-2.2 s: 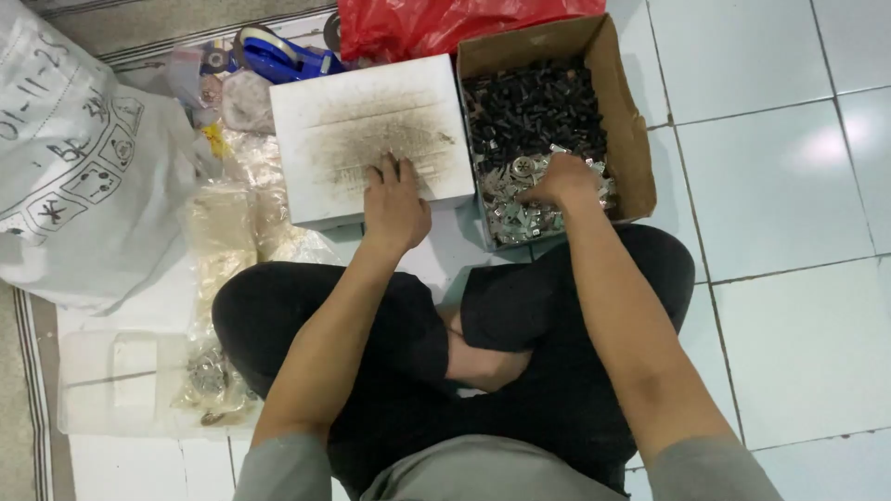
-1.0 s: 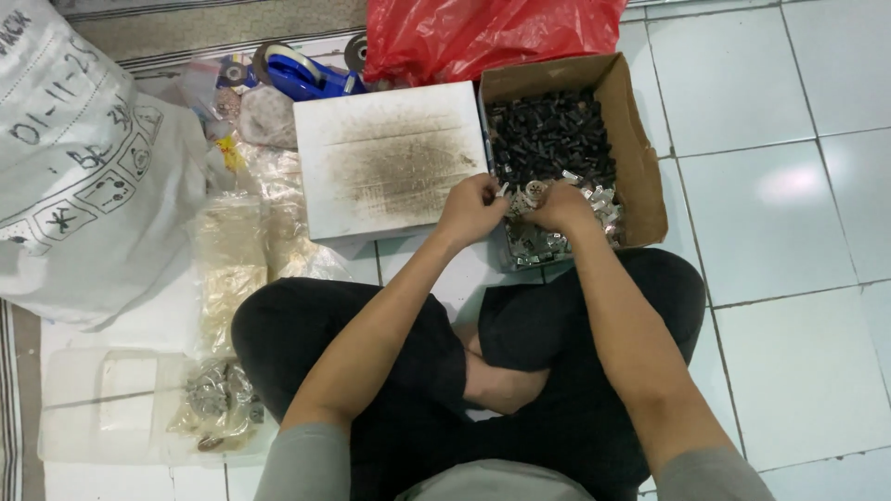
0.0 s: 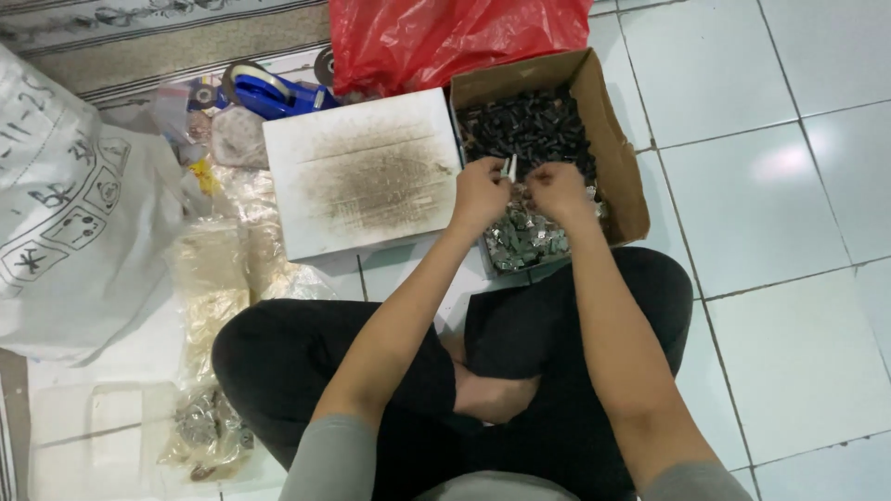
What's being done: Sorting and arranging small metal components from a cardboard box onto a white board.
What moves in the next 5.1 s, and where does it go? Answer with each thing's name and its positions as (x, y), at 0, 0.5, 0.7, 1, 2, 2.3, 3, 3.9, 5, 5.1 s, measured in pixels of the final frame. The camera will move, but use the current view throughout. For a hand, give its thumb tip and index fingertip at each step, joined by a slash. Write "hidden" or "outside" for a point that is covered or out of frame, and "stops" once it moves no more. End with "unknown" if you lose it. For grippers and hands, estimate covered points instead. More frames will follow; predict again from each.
bunch of long flat silver metal pieces: (510, 168) (513, 168) (518, 174) (504, 160) (508, 161) (495, 153) (494, 153) (497, 165) (494, 154) (494, 154)
left hand: (502, 179)/(499, 164) (504, 174)/(507, 177) (511, 175)/(507, 175) (504, 171)/(502, 165) (514, 169)/(502, 161) (494, 159)/(484, 144) (500, 158)/(489, 148) (517, 169)/(506, 166) (509, 158)/(501, 150) (503, 160)/(499, 151)
right hand: (530, 185)/(529, 182) (517, 204)/(518, 205) (540, 190)/(538, 185) (531, 196)/(529, 188) (522, 180)/(519, 178) (510, 204)/(504, 201) (503, 206)/(504, 202) (532, 204)/(531, 201) (546, 173)/(542, 165) (538, 183)/(535, 176)

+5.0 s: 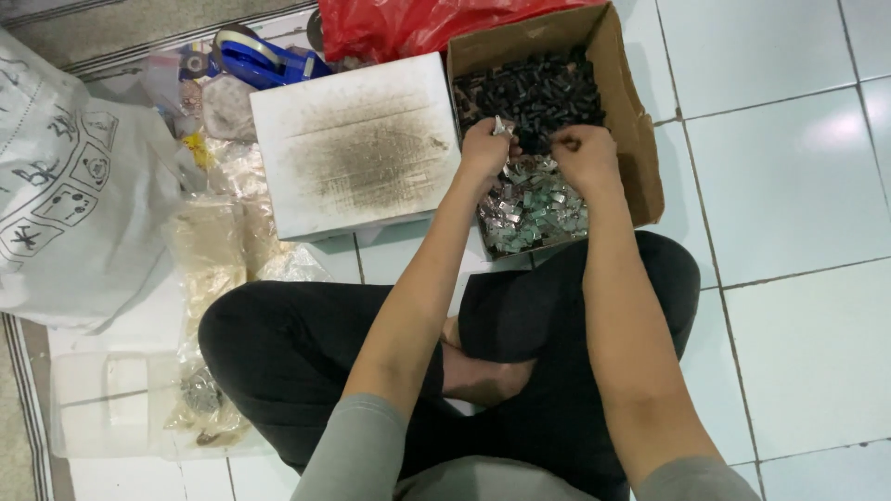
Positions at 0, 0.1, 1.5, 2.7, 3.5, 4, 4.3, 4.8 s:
bunch of long flat silver metal pieces: (503, 128) (503, 129) (524, 149) (531, 147) (535, 146) (486, 115) (387, 143) (388, 142)
left hand: (519, 132)/(511, 123) (512, 135)/(509, 124) (528, 152)/(533, 146) (547, 135)/(536, 141) (556, 145)/(555, 140) (499, 123)/(501, 103) (398, 140)/(389, 131) (377, 150)/(375, 137)
right hand: (559, 148)/(556, 139) (550, 160)/(547, 151) (569, 201)/(577, 200) (568, 176)/(572, 177) (581, 189)/(586, 185) (514, 145)/(502, 134) (404, 161)/(409, 147) (395, 156)/(400, 151)

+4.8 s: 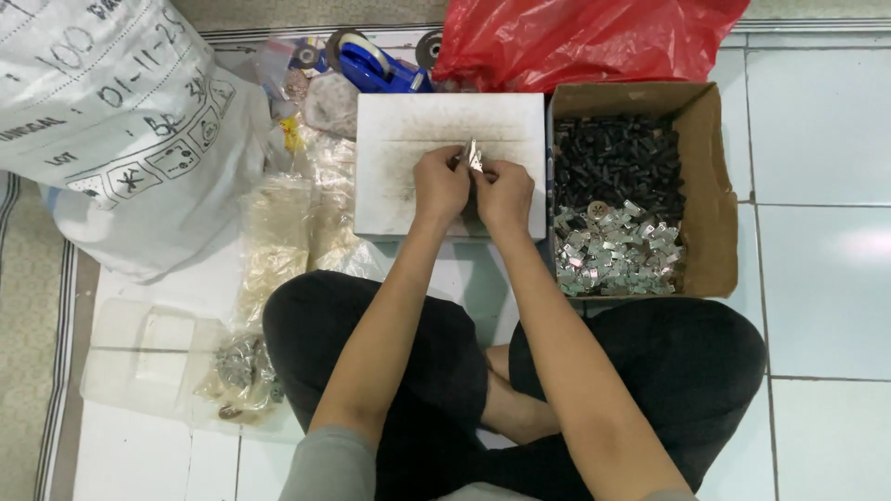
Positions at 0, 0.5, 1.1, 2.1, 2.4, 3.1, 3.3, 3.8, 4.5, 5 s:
left hand: (463, 162)/(460, 150) (460, 176)/(463, 155) (442, 173)/(435, 147) (576, 194)/(581, 196) (573, 206)/(570, 216) (598, 219)/(593, 212) (603, 231)/(602, 215) (589, 229)/(588, 228) (591, 227)/(591, 233) (589, 253)/(586, 261)
right hand: (476, 171)/(480, 168) (471, 173)/(474, 160) (540, 167)/(531, 151) (583, 243)/(583, 232) (600, 242)/(593, 237) (652, 243)/(649, 232) (657, 256)/(657, 255) (665, 251)/(657, 249) (675, 233)/(651, 229) (668, 244)/(656, 231)

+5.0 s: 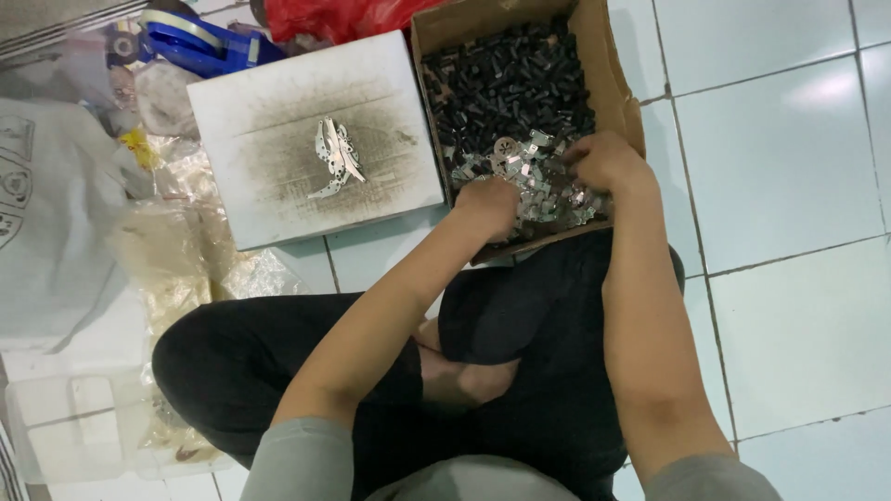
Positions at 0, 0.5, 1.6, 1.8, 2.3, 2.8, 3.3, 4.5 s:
left hand: (499, 208)/(498, 218) (497, 191)/(493, 207) (489, 172)/(498, 166) (491, 188)/(496, 183) (479, 126)/(493, 131) (480, 176)/(476, 179) (494, 182)/(482, 186) (526, 159)/(511, 167)
right hand: (579, 177)/(567, 163) (579, 174)/(568, 157) (556, 181)/(532, 152) (555, 197)/(525, 171) (560, 195)/(545, 180) (550, 190)/(540, 183) (544, 180)/(532, 176) (523, 172)/(524, 148)

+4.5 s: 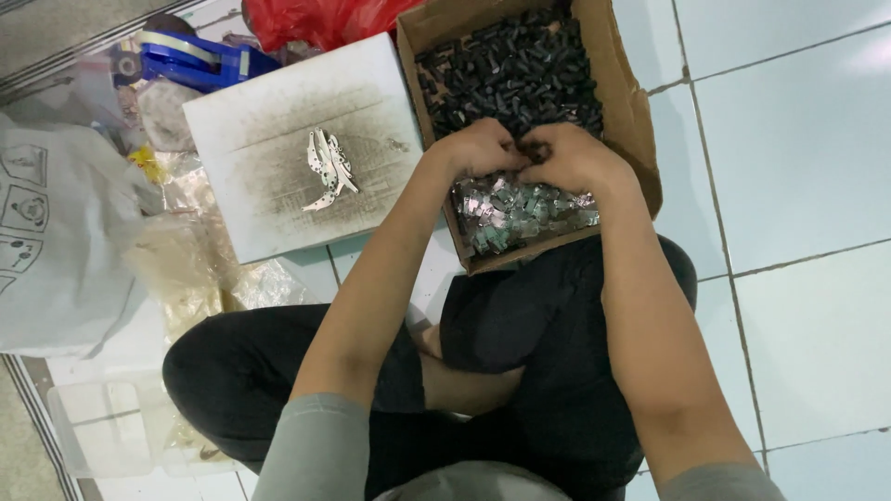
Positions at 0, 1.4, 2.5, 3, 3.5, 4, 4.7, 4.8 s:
long flat silver metal piece: hidden hidden hidden hidden (522, 137) (508, 111) (477, 113) (477, 109)
left hand: (525, 161)/(512, 169) (470, 98)/(489, 97) (469, 118)/(482, 115) (489, 115)/(490, 132) (501, 137)/(491, 125) (507, 127)/(504, 108) (489, 110)/(502, 108) (484, 112)/(498, 110)
right hand: (521, 176)/(524, 148) (526, 152)/(524, 153) (534, 150)/(529, 146) (523, 158)/(516, 151) (547, 137)/(545, 140) (525, 124)/(524, 126) (568, 125)/(565, 127) (575, 159)/(580, 162)

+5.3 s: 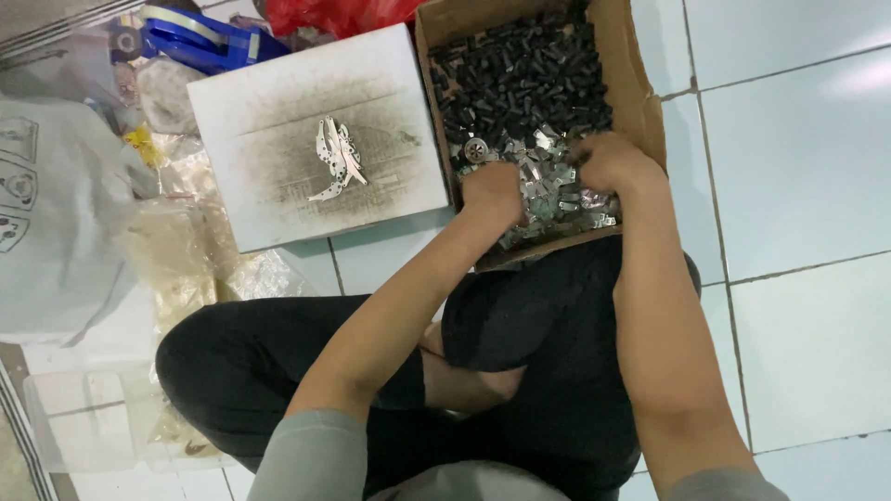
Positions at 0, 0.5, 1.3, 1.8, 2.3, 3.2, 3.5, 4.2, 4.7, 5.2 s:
left hand: (509, 196)/(504, 197) (500, 198)/(504, 182) (495, 184)/(503, 180) (496, 183)/(507, 166) (499, 180)/(503, 163) (512, 182)/(507, 167) (525, 200)/(513, 171) (535, 155)/(528, 152) (537, 145)/(538, 155) (531, 129)/(534, 134)
right hand: (590, 175)/(573, 162) (552, 187)/(543, 186) (556, 211)/(538, 208) (559, 205)/(538, 200) (555, 196)/(547, 196) (612, 166)/(596, 161) (585, 180)/(562, 182) (620, 184)/(604, 169) (598, 191)/(600, 180) (608, 178)/(609, 158)

